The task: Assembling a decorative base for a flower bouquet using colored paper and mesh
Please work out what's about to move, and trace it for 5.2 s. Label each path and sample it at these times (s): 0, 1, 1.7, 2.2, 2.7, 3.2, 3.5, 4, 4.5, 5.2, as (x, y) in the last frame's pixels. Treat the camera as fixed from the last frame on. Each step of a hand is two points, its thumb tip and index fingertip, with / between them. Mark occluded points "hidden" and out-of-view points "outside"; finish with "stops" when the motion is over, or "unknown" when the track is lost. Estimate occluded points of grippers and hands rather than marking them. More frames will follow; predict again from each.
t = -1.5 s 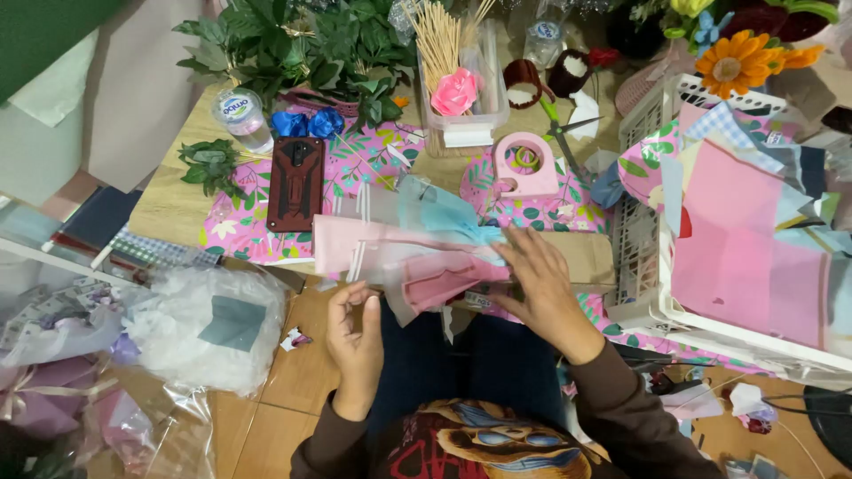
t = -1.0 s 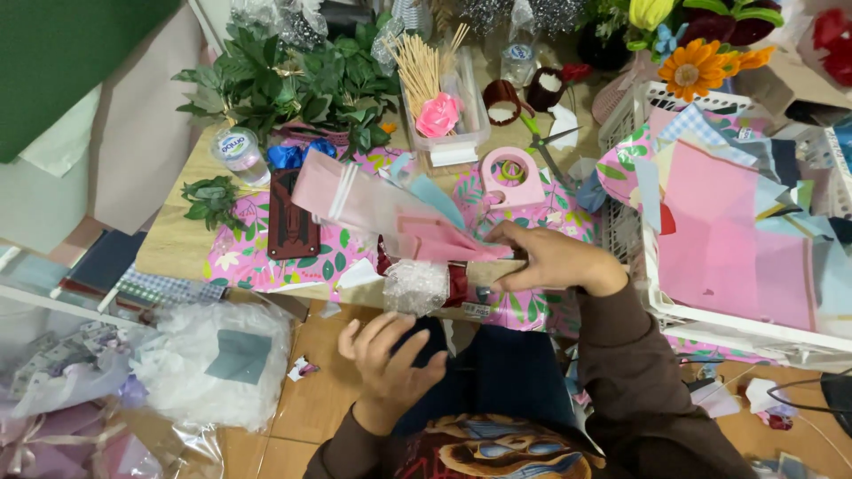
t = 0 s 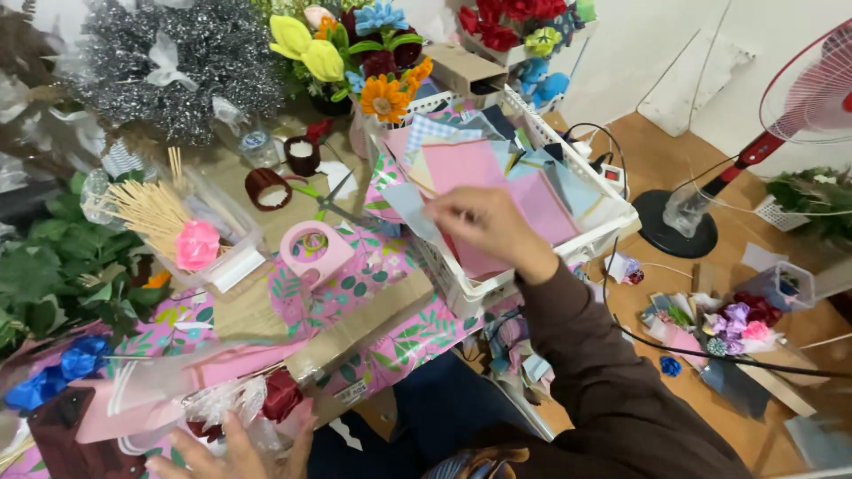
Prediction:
translucent sheet with white stripes: hidden (510, 80) (480, 192) (480, 192) (480, 192) (480, 192) hidden hidden hidden hidden
translucent grey sheet with black border: hidden hidden hidden (508, 113) (534, 59) (479, 228) stops
light blue translucent sheet: hidden hidden hidden hidden hidden (503, 130) (480, 125) (518, 59) (490, 91) (437, 157)
teal sheet with gold border: hidden hidden hidden hidden hidden hidden hidden (528, 123) (500, 143) (464, 197)
left hand: (312, 416)/(228, 416) (370, 418)/(353, 405) (373, 417)/(354, 399) (371, 414)/(356, 402) (367, 422)/(357, 411) (368, 421)/(361, 409) stops
right hand: (433, 219)/(422, 212) (547, 86)/(542, 82) (506, 148)/(505, 137) (508, 119)/(515, 133) (583, 73)/(573, 75) (513, 137)/(525, 132) (489, 136)/(486, 133) (558, 69)/(563, 81) (514, 106)/(522, 107) (528, 152)/(526, 151)

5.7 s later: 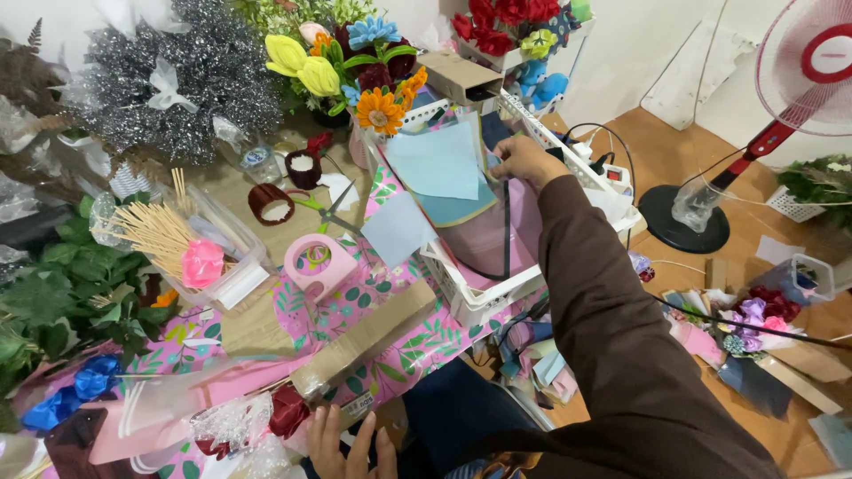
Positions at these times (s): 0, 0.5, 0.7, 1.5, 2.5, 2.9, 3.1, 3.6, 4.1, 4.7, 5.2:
pale blue sheet with gold border: hidden hidden (516, 106) (460, 141) (321, 428) (334, 410) (329, 409) (323, 398) (295, 395) (292, 449) (280, 372)
left hand: (380, 430)/(372, 417) (380, 429)/(371, 419) (378, 429)/(369, 417) (392, 428)/(382, 416) (379, 438)/(337, 374) (354, 399)/(337, 390) (363, 402)/(313, 384) (296, 438)/(330, 455) (351, 389)/(330, 377) (345, 390)/(335, 386) (348, 390)/(317, 385)
right hand: (494, 175)/(502, 166) (503, 131)/(502, 124) (554, 87)/(544, 80) (497, 113)/(497, 116) (390, 423)/(383, 411) (380, 386)/(373, 358) (375, 370)/(373, 334) (380, 366)/(373, 357) (366, 374)/(352, 345) (339, 399)/(334, 384) (343, 346)/(325, 338)

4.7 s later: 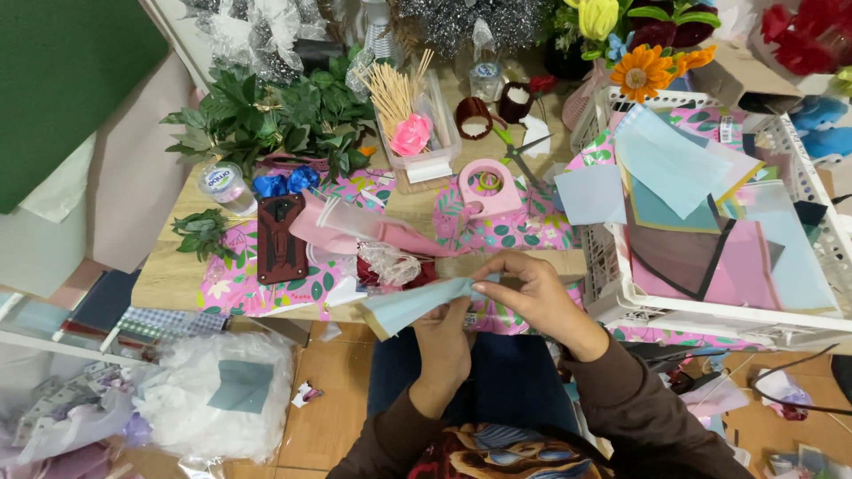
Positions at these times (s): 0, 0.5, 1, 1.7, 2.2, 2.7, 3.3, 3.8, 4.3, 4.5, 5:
pink tape dispenser: (489, 189) (489, 189) (489, 189) (489, 189) (489, 189) (489, 189) (482, 180) (472, 175) (449, 203) (446, 206) (427, 214)
pale blue sheet with gold border: (415, 305) (439, 242) (402, 234) (379, 229) (376, 227) (374, 230) (370, 231) stops
left hand: (471, 291)/(466, 282) (482, 290)/(458, 271) (447, 261)/(450, 274) (449, 260)/(446, 257) (443, 263)/(445, 262) (443, 268)/(446, 262) (440, 279)/(449, 255) (445, 276)/(449, 257) stops
right hand: (473, 291)/(474, 278) (497, 253)/(487, 238) (455, 240)/(446, 226) (455, 247)/(453, 234) (455, 280)/(454, 251) (459, 292)/(456, 254) (462, 198)/(476, 197) (470, 192)/(478, 188) (458, 202)/(456, 207) (458, 205)/(452, 208) (458, 203)/(458, 215)

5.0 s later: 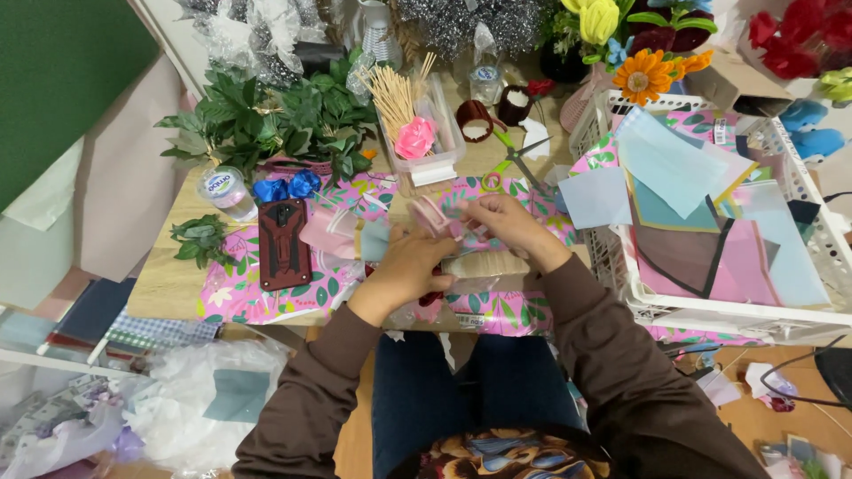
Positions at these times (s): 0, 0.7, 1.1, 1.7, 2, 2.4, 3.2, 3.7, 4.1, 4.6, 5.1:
pink tape dispenser: (431, 217) (430, 218) (448, 213) (448, 213) (448, 213) (448, 213) (448, 213) (452, 216) (455, 215) (460, 206) (460, 200)
pale blue sheet with gold border: (375, 241) (377, 242) (379, 243) (381, 240) (381, 241) (381, 240) (378, 245) (380, 254) (380, 263) stops
left hand: (453, 283)/(452, 260) (453, 283)/(453, 259) (454, 286)/(457, 262) (458, 281)/(454, 262) (458, 280)/(455, 261) (458, 279)/(452, 258) (465, 288)/(449, 257) (465, 293)/(450, 263) (468, 298)/(450, 265) stops
right hand: (462, 205)/(461, 217) (442, 219)/(444, 226) (476, 230)/(477, 239) (477, 254)/(481, 265) (475, 275)/(477, 288) (473, 287)/(473, 299) (479, 243)/(488, 238) (445, 220)/(443, 192) (455, 197)/(439, 185) (457, 181)/(450, 165) (461, 179)/(454, 165)

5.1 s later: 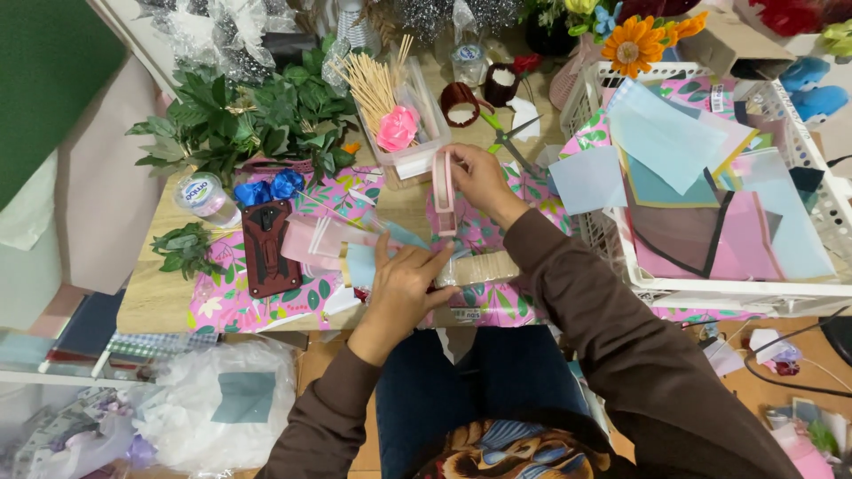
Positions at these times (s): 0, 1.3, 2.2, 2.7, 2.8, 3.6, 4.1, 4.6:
bouquet with pink and blue wrapping on a cardboard base: (403, 258) (401, 260) (403, 259) (405, 260) (406, 259) (398, 249) (413, 245) (414, 239)
pink tape dispenser: (443, 192) (467, 210) (467, 210) (467, 210) (468, 211) (453, 165) (482, 184) (470, 211)
pale blue sheet with gold border: (363, 265) (360, 271) (362, 267) (363, 258) (363, 257) (378, 297) (403, 291) (392, 280)
left hand: (460, 290)/(451, 249) (460, 289)/(447, 250) (457, 288)/(447, 253) (455, 292)/(446, 259) (455, 292)/(446, 259) (444, 271)/(449, 260) (444, 289)/(443, 275) (442, 263)/(446, 259)
right hand: (444, 168)/(436, 155) (462, 218)/(450, 220) (465, 264)/(455, 263) (470, 208)/(467, 204) (466, 200)/(460, 195) (473, 132)/(466, 124) (500, 152)/(494, 146) (477, 183)/(469, 183)

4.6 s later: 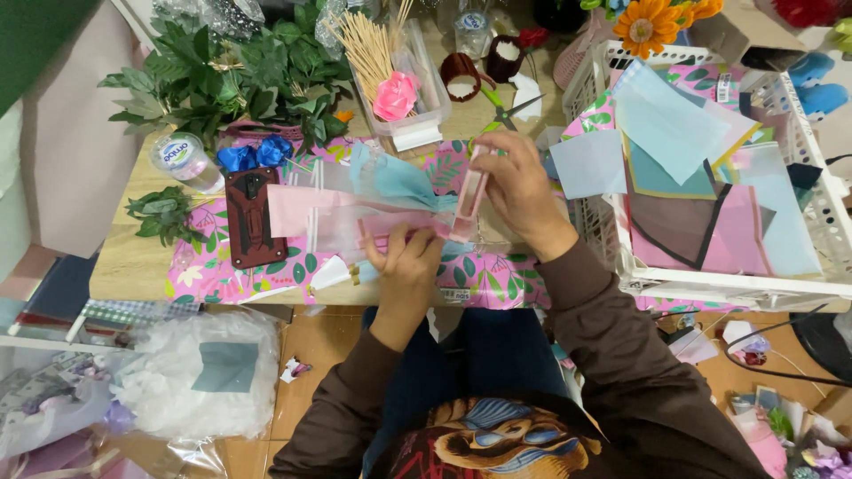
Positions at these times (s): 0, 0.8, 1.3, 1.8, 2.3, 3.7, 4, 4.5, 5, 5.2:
bouquet with pink and blue wrapping on a cardboard base: (410, 220) (407, 217) (407, 210) (406, 211) (406, 212) (400, 210) (398, 205) stops
pink tape dispenser: (471, 193) (470, 168) (447, 178) (443, 178) (447, 187) (464, 220) (470, 221) (471, 223) (461, 205) (457, 198)
pale blue sheet with gold border: (386, 261) (368, 253) (365, 245) (364, 243) (367, 244) stops
right hand: (480, 164)/(473, 163) (481, 137)/(468, 131) (448, 165)/(434, 170) (434, 178)/(425, 183) (452, 212)/(438, 197) (451, 269)/(463, 254) (456, 269)/(479, 261) (456, 268)/(480, 260) (456, 252)/(476, 208) (451, 242)/(466, 187)

